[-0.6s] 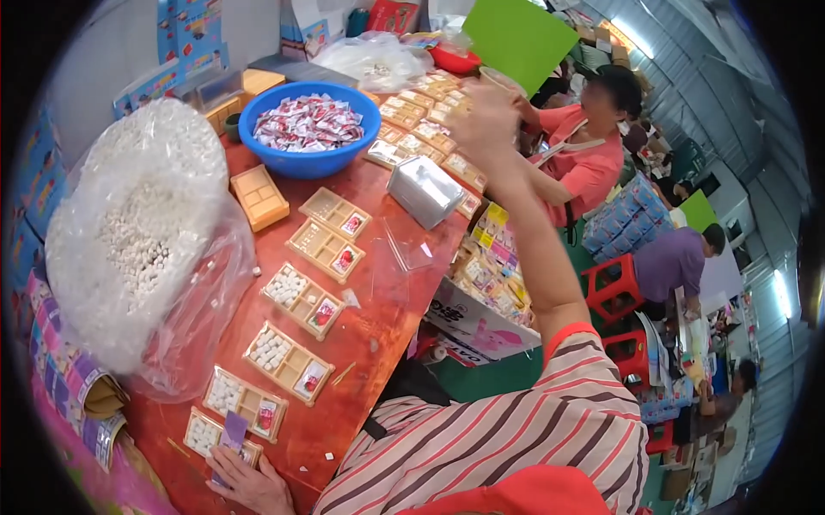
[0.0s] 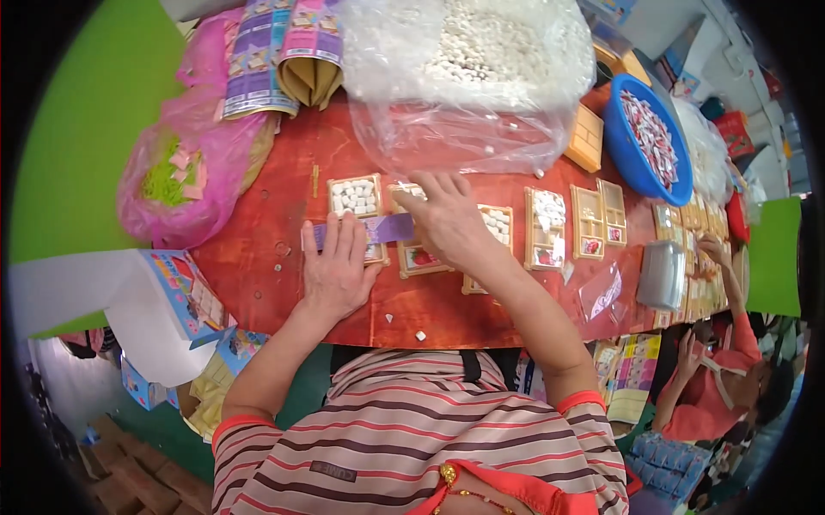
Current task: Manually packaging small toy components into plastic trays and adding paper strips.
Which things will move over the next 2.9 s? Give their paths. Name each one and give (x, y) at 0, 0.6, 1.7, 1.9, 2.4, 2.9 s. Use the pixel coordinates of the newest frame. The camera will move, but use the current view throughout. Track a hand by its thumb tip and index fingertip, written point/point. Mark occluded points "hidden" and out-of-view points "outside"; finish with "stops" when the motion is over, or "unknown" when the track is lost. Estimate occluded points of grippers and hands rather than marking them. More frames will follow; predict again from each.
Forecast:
tan plastic tray with white pieces: (357, 220) (357, 220) (341, 232) (345, 232) stops
purple paper strip: (363, 232) (337, 240) (341, 244) (344, 245) stops
tan plastic tray with white pieces and red packet: (419, 232) (421, 248) (429, 246) stops
left hand: (376, 267)/(358, 224) (353, 275)/(335, 232) (360, 283)/(341, 239) (361, 284)/(344, 240) (363, 284)/(346, 240) (365, 287)/(349, 247)
right hand: (426, 217)/(406, 195) (427, 232)/(403, 210) (349, 197)/(352, 186) (343, 190)/(357, 185) (341, 188)/(357, 185) (349, 203)/(350, 202)

